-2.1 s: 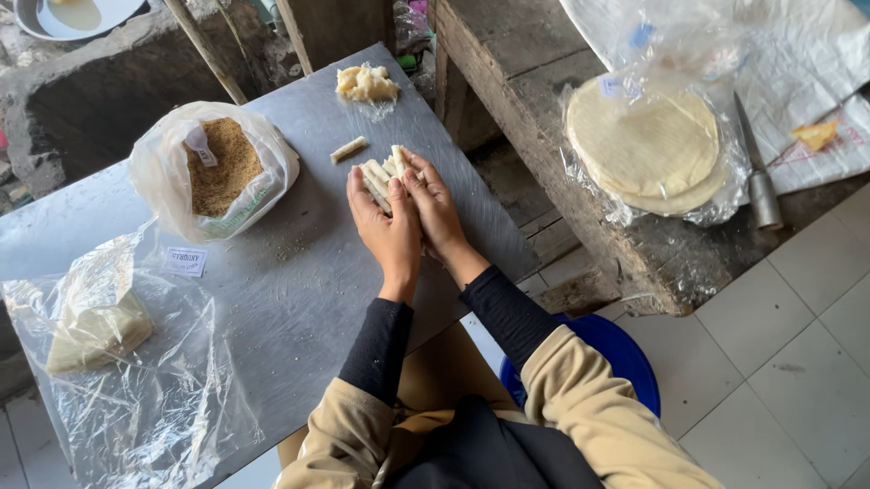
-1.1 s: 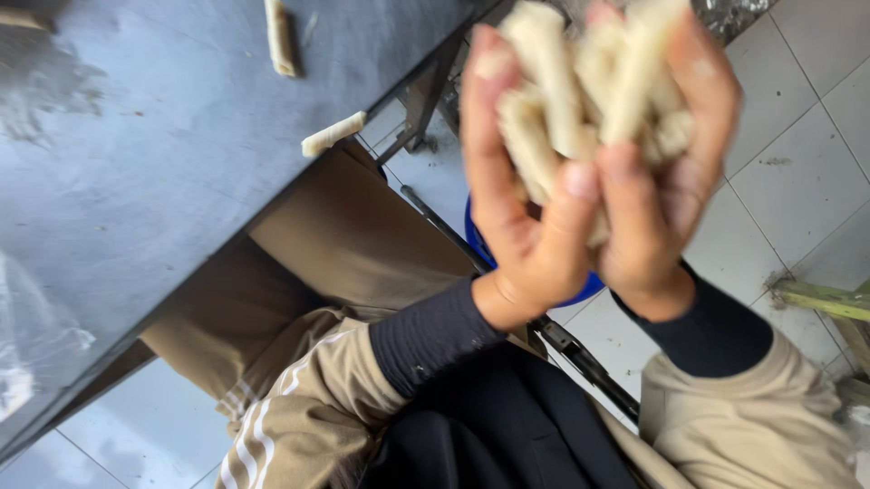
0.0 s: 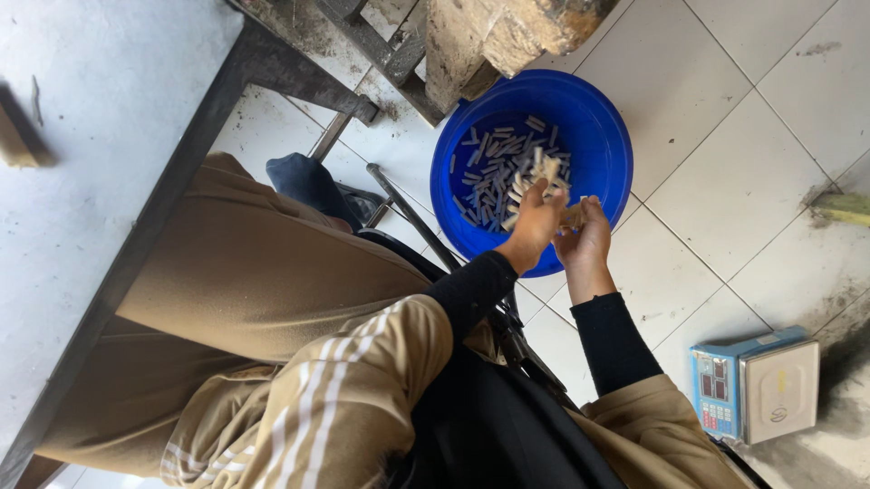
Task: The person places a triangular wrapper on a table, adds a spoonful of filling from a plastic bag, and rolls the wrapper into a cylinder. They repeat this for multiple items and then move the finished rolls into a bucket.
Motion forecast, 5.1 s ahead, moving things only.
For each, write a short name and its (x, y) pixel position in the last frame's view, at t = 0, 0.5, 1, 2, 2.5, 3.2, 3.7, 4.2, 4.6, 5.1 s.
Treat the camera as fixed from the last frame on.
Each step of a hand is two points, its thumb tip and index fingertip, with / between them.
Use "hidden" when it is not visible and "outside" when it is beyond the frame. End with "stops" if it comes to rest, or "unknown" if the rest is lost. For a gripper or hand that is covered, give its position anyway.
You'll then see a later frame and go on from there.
bunch of small pale pastry rolls: (540, 183) (223, 247) stops
left hand: (558, 193)/(545, 181) (294, 264)/(259, 185) outside outside outside outside outside outside outside outside
right hand: (589, 198)/(588, 205) (578, 184)/(589, 171) (11, 130)/outside outside outside outside outside outside outside outside

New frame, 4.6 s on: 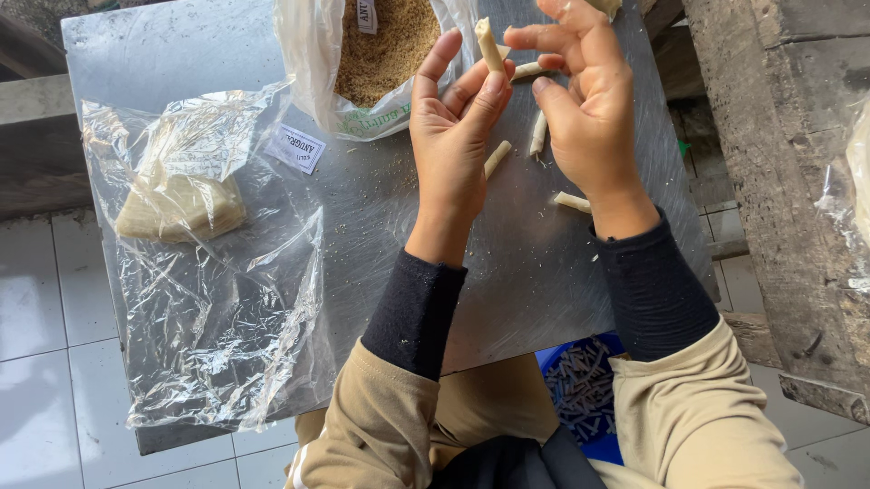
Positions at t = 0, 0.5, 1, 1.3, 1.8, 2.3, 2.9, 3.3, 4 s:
small pale pastry roll: (538, 132) (538, 132) (538, 132) (499, 100) (502, 85) hidden hidden hidden hidden
small pale pastry roll: (489, 46) (493, 61) (517, 135) hidden hidden hidden hidden hidden hidden
small pale pastry roll: (572, 202) (572, 202) (584, 144) (547, 112) hidden hidden hidden hidden hidden
left hand: (495, 81)/(457, 36) (506, 89)/(458, 44) (514, 134)/(495, 130) (502, 113)/(484, 75) (509, 100)/(476, 48) (600, 309)/(628, 245) (562, 448)/(561, 393) outside/(547, 474) (230, 432)/(175, 422)
right hand: (542, 81)/(542, 16) (559, 87)/(565, 6) (585, 160)/(614, 107) (539, 125)/(553, 59) (555, 81)/(539, 34) (638, 228)/(580, 222) (575, 355)/(563, 349) (631, 478)/(632, 479) (560, 442)/(579, 454)

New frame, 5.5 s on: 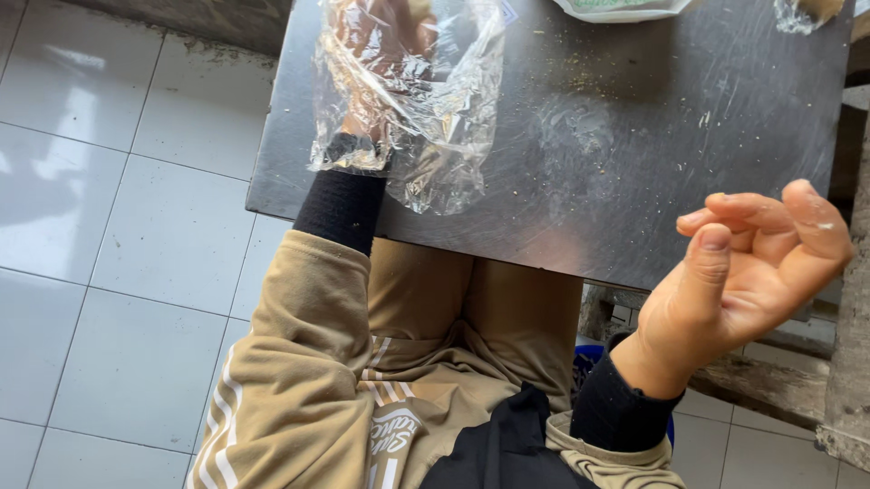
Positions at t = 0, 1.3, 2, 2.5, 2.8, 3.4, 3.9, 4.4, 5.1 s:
clear plastic wrapper bag: hidden hidden hidden (351, 102) (379, 102) stops
stack of triangular wrappers: hidden hidden hidden (382, 39) (385, 196) (351, 61) (391, 142) stops
right hand: (722, 229)/(796, 210) (691, 219)/(729, 205) (675, 231)/(711, 214) (649, 233)/(673, 220) (630, 241)/(656, 226) (625, 258)/(650, 243) (653, 243)/(680, 229) (674, 258)/(696, 242) (808, 63)/(815, 9)

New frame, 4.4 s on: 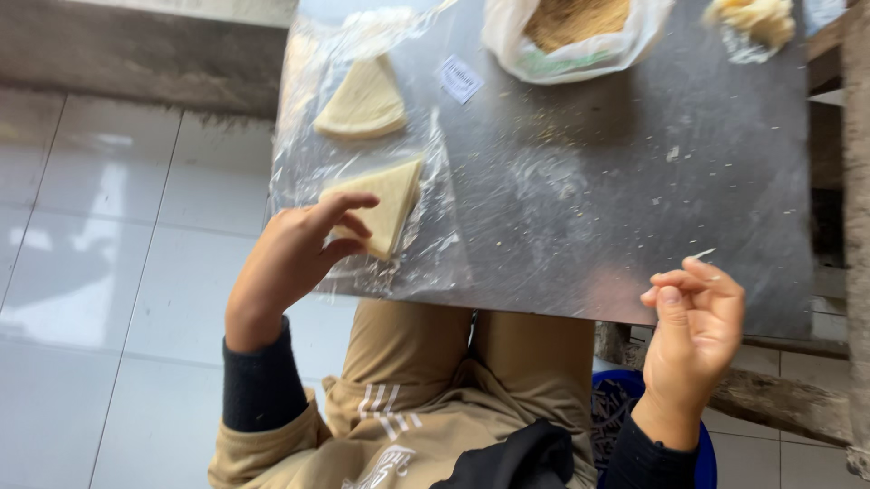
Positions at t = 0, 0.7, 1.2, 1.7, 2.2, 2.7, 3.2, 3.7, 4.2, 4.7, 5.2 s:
single thin triangular wrapper: hidden (516, 93) (529, 210) (533, 223) stops
small white paper scoop: hidden outside outside outside outside outside outside outside outside outside (622, 12)
left hand: (365, 244)/(371, 197) (494, 96)/(513, 46) (562, 260)/(579, 221) (523, 259)/(532, 232) (516, 258)/(525, 235) (517, 257)/(525, 234) (517, 263)/(524, 238) (511, 262)/(514, 233) (508, 248)/(496, 207) (506, 241)/(494, 194) (506, 238)/(486, 182)
right hand: (665, 286)/(685, 269) (788, 67)/(787, 14) (784, 60)/(761, 29) (593, 192)/(544, 182) (577, 185)/(548, 162) (565, 191)/(538, 167) outside outside outside outside (636, 29)/outside

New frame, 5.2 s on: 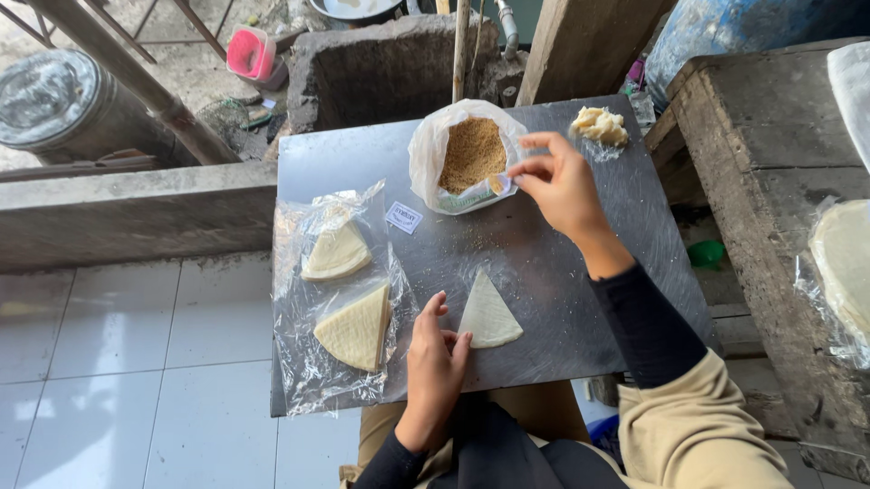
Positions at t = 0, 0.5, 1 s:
small white paper scoop: (499, 183) (476, 320) (485, 320)
right hand: (517, 177)/(521, 144) (496, 318)/(474, 306) (504, 330)/(489, 317)

